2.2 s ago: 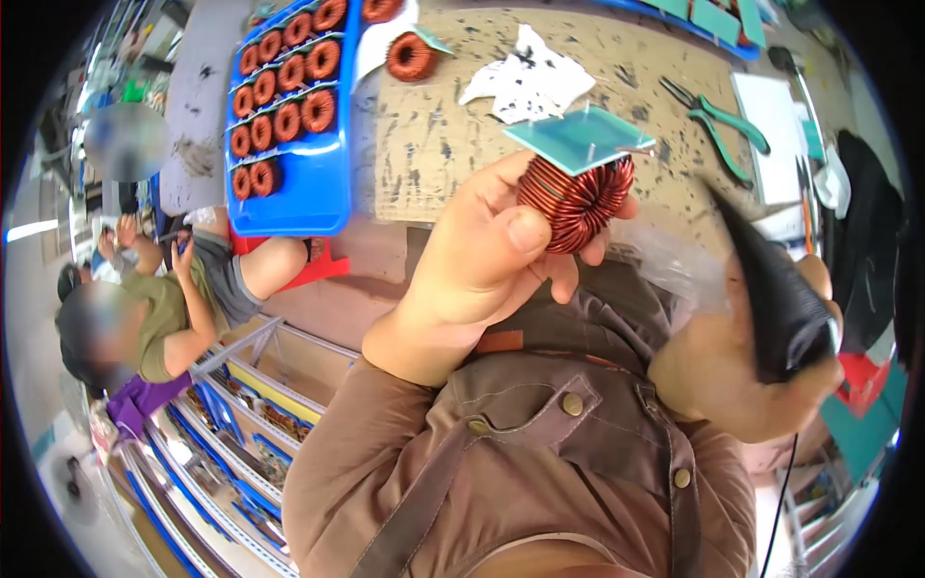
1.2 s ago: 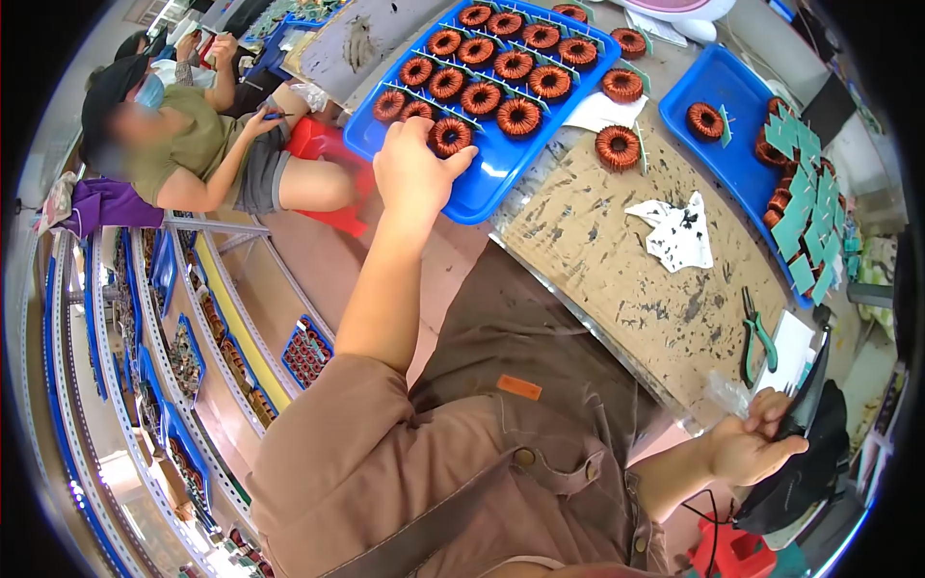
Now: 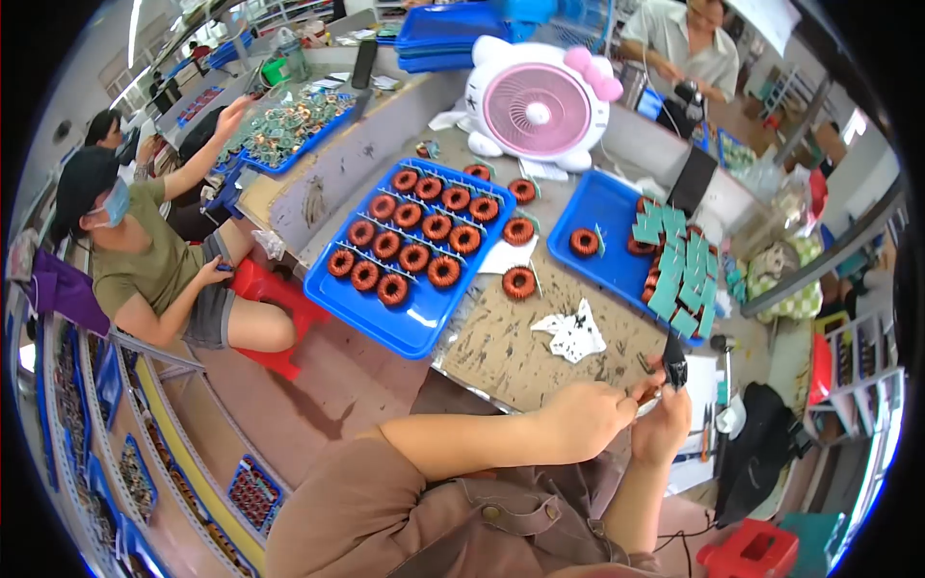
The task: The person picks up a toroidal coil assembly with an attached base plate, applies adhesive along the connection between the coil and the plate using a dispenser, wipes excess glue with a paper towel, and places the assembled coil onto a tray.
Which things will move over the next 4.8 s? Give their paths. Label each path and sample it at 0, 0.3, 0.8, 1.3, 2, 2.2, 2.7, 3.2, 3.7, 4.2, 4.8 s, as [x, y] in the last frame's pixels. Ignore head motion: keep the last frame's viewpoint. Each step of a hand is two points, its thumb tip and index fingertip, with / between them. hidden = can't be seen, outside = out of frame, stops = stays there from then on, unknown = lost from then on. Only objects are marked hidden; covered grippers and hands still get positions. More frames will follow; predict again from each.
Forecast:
black cone-shaped adhesive dispenser bag: [673, 361] [647, 356] [658, 305] [596, 295] [668, 322] [705, 319] [705, 337] [757, 318] [787, 373] stops
left hand: [617, 424]/[616, 416] [593, 427]/[593, 420] [570, 390]/[570, 383] [571, 327]/[583, 311] [669, 332]/[668, 337] [656, 381]/[641, 384] [641, 409]/[624, 403] unknown
right hand: [672, 388]/[658, 381] [649, 394]/[632, 395] [652, 339]/[634, 338] [586, 331]/[574, 331] [668, 355]/[649, 359] [699, 347]/[681, 338] [696, 364]/[678, 363] [749, 344]/[738, 334] [792, 407]/[791, 379] [796, 410]/[786, 386] [803, 412]/[780, 390]

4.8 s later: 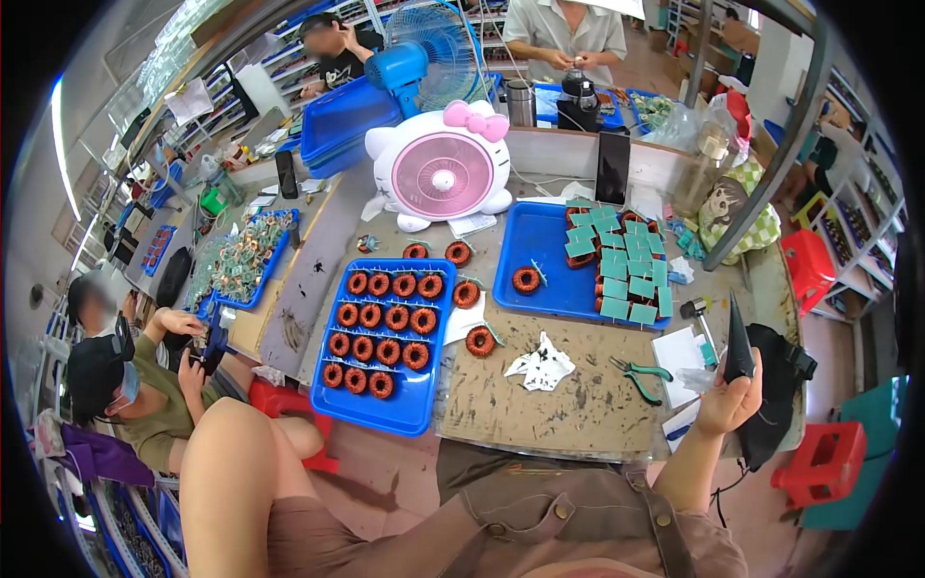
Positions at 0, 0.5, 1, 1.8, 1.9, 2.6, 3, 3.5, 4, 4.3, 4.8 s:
left hand: [413, 140]/[503, 95] [410, 145]/[503, 100] [247, 541]/[226, 489] [314, 401]/[312, 415] [285, 401]/[287, 405] [432, 379]/[416, 350] [511, 378]/[507, 329] outside [432, 321]/[433, 250] [579, 283]/[561, 262] [571, 259]/[566, 255]
right hand: [753, 384]/[733, 362] [751, 381]/[730, 359] [750, 378]/[739, 342] [756, 358]/[732, 362] [750, 355]/[725, 363] [751, 380]/[727, 366] [758, 384]/[737, 377] [756, 376]/[744, 347] [745, 383]/[733, 358] [750, 374]/[735, 354] [750, 384]/[730, 376]

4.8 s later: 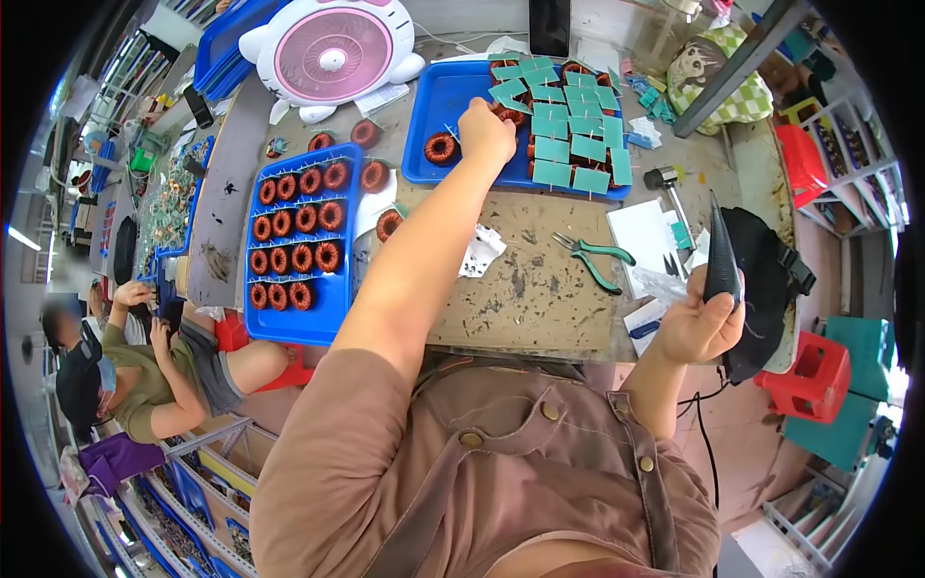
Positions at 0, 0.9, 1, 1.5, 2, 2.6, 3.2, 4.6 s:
copper toroidal coil with green base plate: [509, 104] [436, 243] [434, 251] [462, 273] [448, 270] [422, 251] [414, 253] [414, 270]
black cone-shaped adhesive dispenser bag: [721, 264] [540, 204] [525, 197] [496, 172] [507, 166] [560, 168] [611, 248] [530, 324]
left hand: [497, 119]/[489, 115] [423, 245]/[440, 199] [445, 267]/[436, 215] [488, 311]/[438, 270] [467, 300]/[423, 266] [384, 245]/[440, 222] [387, 256]/[433, 230] [416, 293]/[405, 243]
right hand: [736, 301]/[707, 281] [480, 291]/[534, 241] [463, 282]/[522, 234] [510, 266]/[531, 221] [498, 260]/[513, 189] [586, 226]/[573, 173] [627, 321]/[615, 239] [525, 373]/[563, 344]

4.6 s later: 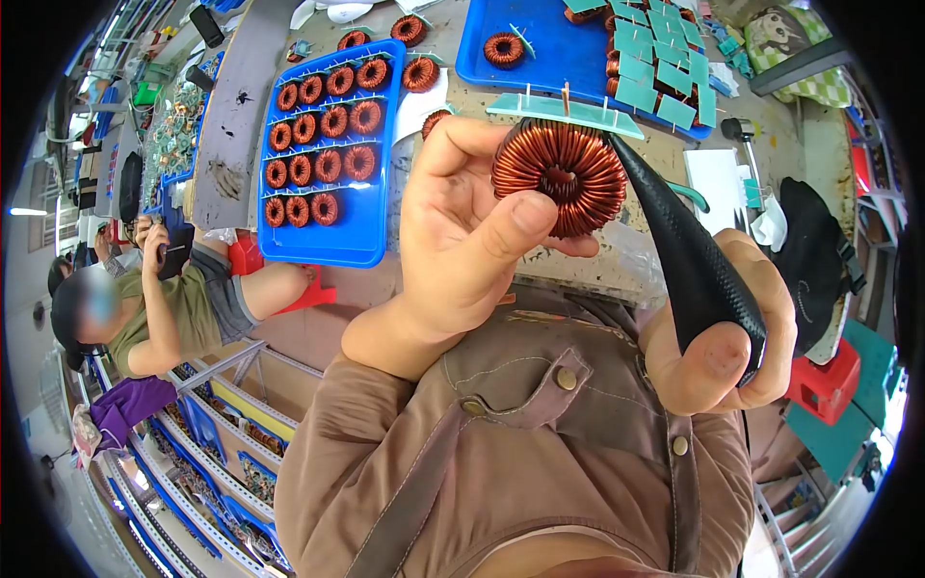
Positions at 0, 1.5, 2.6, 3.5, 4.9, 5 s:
copper toroidal coil with green base plate: [561, 168] [559, 178] [561, 177] [542, 157] [572, 187] [574, 188]
black cone-shaped adhesive dispenser bag: [698, 275] [700, 283] [708, 273] [838, 247] [691, 291] [692, 291]
left hand: [540, 205]/[516, 131] [521, 187]/[548, 131] [506, 157]/[571, 159] [566, 225]/[561, 127] [530, 220]/[592, 152] [527, 222]/[599, 166]
right hand: [706, 347]/[720, 306] [729, 350]/[731, 298] [741, 324]/[722, 267] [839, 360]/[774, 266] [727, 354]/[716, 294] [729, 347]/[718, 288]

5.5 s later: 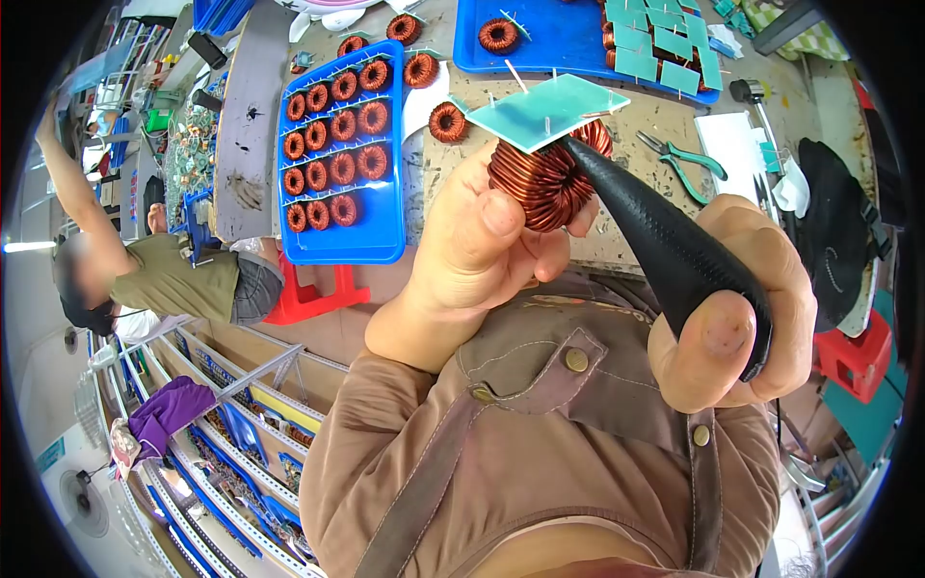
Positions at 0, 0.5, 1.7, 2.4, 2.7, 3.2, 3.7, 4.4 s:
copper toroidal coil with green base plate: [549, 159] [545, 163] [549, 172] [545, 164] [545, 168] [542, 168] [537, 168] [538, 182]
black cone-shaped adhesive dispenser bag: [682, 254] [697, 252] [717, 249] [703, 252] [685, 253] [692, 252] [688, 253] [698, 265]
left hand: [499, 196]/[585, 134] [490, 205]/[565, 110] [476, 199]/[573, 118] [483, 191]/[576, 124] [492, 205]/[568, 123] [487, 203]/[570, 130] [475, 204]/[569, 137] [470, 218]/[572, 140]
right hand: [727, 326]/[722, 274] [744, 320]/[733, 272] [750, 305]/[731, 234] [735, 340]/[738, 274] [716, 314]/[728, 274] [722, 319]/[739, 278] [712, 311]/[730, 270] [731, 329]/[735, 292]

